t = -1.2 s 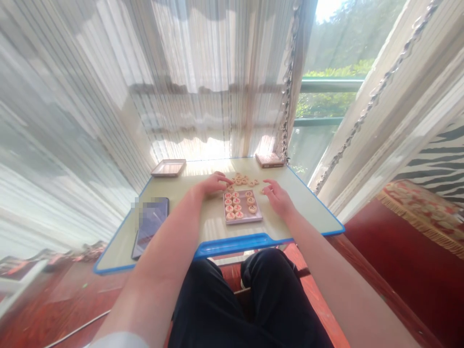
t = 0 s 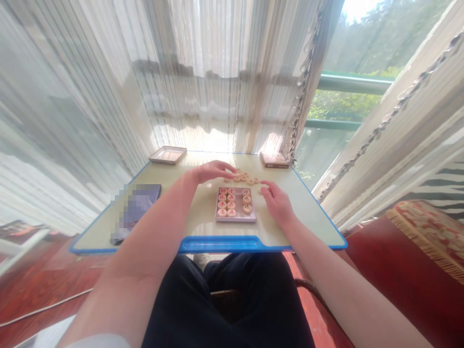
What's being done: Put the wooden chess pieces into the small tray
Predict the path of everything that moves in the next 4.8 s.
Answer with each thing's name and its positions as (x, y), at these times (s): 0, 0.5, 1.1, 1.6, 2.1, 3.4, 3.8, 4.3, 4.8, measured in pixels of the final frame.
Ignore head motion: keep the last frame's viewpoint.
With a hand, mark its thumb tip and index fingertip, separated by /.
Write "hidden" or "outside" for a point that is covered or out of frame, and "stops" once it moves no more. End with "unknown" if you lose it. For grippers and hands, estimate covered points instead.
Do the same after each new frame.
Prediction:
round wooden chess piece: (235, 176) (252, 187) (254, 187) (250, 206) stops
left hand: (234, 178)/(238, 174) (251, 192)/(258, 188) (253, 191)/(259, 185) (238, 191)/(245, 174) (246, 206)/(255, 183) (226, 172)/(232, 170) (226, 174)/(233, 170) (230, 174)/(232, 175) (230, 173)/(231, 175)
right hand: (263, 189)/(260, 184) (257, 194)/(252, 189) (255, 192)/(254, 183) (253, 209)/(252, 203) (250, 211)/(249, 206) (252, 209)/(250, 205) (259, 197)/(256, 193) (256, 181)/(247, 180) (249, 179)/(248, 179)

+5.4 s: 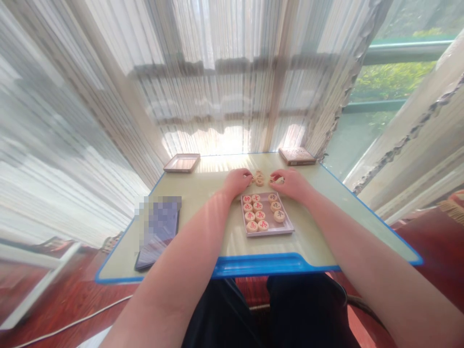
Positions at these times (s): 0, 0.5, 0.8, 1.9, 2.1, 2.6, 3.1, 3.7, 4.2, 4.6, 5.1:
round wooden chess piece: (272, 180) (285, 198) (292, 213) (275, 223) (276, 223) (274, 223) (275, 223) (278, 224) (279, 224) stops
left hand: (250, 176)/(252, 178) (241, 155)/(243, 151) (246, 173)/(248, 168) (242, 196)/(241, 184) (242, 195)/(240, 186) stops
right hand: (272, 183)/(271, 178) (292, 203)/(285, 192) (294, 219)/(291, 211) (275, 228)/(273, 221) (278, 229)/(273, 222) (278, 231)/(272, 224) (279, 235)/(273, 227) (279, 238)/(274, 230) (282, 235)/(279, 230) (282, 233)/(280, 229) (286, 214)/(280, 207)

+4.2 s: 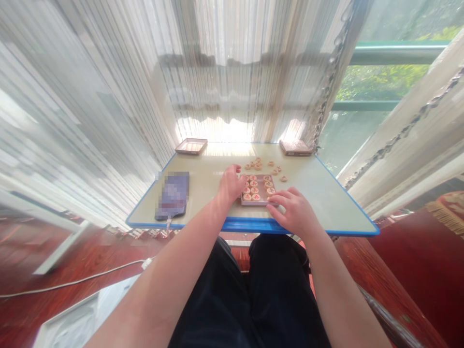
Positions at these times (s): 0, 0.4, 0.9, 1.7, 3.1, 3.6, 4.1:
left hand: (242, 175)/(240, 169) (242, 175)/(241, 171) (242, 175)/(241, 171) (249, 163)/(251, 163) (247, 160)/(248, 162) stops
right hand: (270, 206)/(269, 203) (271, 204)/(270, 203) (275, 190)/(272, 185) (271, 165)/(268, 165) (266, 169)/(266, 164) (268, 167)/(266, 160) (275, 162)/(273, 157)

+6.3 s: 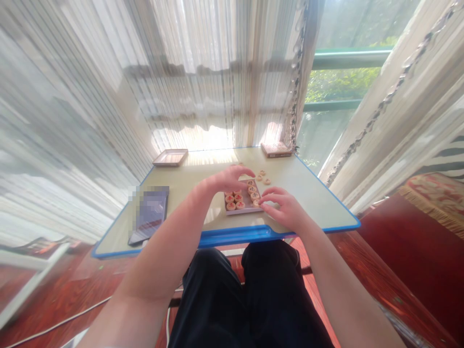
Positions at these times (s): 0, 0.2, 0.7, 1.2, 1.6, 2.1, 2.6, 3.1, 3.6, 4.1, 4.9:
round wooden chess piece: (267, 182) (267, 182) (267, 182) (267, 182) (267, 178) (249, 157) (243, 160) (241, 161) (243, 164) (243, 168) (245, 188)
left hand: (245, 186)/(255, 178) (240, 177)/(249, 174) (238, 168)/(243, 166) (229, 165)/(231, 163) (226, 164)/(227, 163) (241, 159)/(239, 156) (245, 161)/(245, 162) (241, 159)/(241, 161) (243, 162)/(242, 164) (244, 164)/(243, 166) (234, 157)/(232, 158)
right hand: (263, 204)/(259, 204) (264, 203)/(260, 199) (272, 192)/(268, 185) (268, 173)/(266, 169) (269, 179)/(269, 181) (249, 161)/(248, 156) (244, 164)/(243, 158) (245, 167)/(244, 159) (245, 169)/(244, 164) (245, 172)/(244, 168) (248, 190)/(245, 188)

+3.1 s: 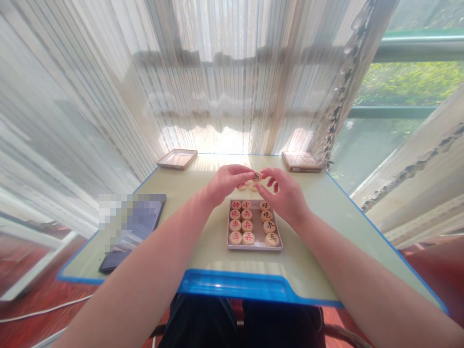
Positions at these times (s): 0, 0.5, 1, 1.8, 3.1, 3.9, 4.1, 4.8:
round wooden chess piece: (257, 177) (258, 181) (258, 185) (257, 210) (256, 207) stops
left hand: (256, 174)/(256, 176) (258, 179)/(257, 180) (260, 182)/(258, 182) (247, 169)/(245, 170) (243, 167)/(243, 173) (242, 188)/(242, 181) stops
right hand: (260, 185)/(260, 175) (260, 187)/(260, 180) (259, 191)/(258, 185) (261, 213)/(258, 210) (261, 205)/(258, 203) (276, 200)/(271, 195) (277, 200)/(270, 194) (286, 190)/(283, 188)

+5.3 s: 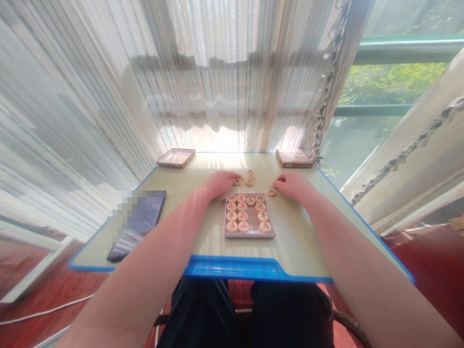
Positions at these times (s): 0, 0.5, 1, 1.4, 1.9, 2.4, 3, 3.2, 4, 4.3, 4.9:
round wooden chess piece: (275, 185) (274, 184) (269, 180) (250, 199) stops
round wooden chess piece: hidden hidden hidden hidden hidden hidden (236, 181) (235, 181) (251, 175) (255, 175) (254, 191)
left hand: (235, 179)/(241, 178) (236, 180)/(241, 178) (236, 178)/(240, 178) (236, 178)/(240, 178) (235, 178)/(240, 178) (231, 176)/(238, 176) (235, 179)/(237, 176) (235, 176)/(237, 173) (256, 176)/(254, 174) (256, 173)/(254, 176) (240, 170)/(241, 168)
right hand: (274, 184)/(277, 185) (274, 184)/(274, 181) (269, 184)/(266, 179) (251, 200)/(250, 197) (251, 200)/(250, 196) (257, 189)/(257, 187) (272, 179)/(271, 180) (273, 180)/(271, 181) (256, 179)/(250, 174) (256, 178)/(252, 173) (255, 196)/(255, 191)

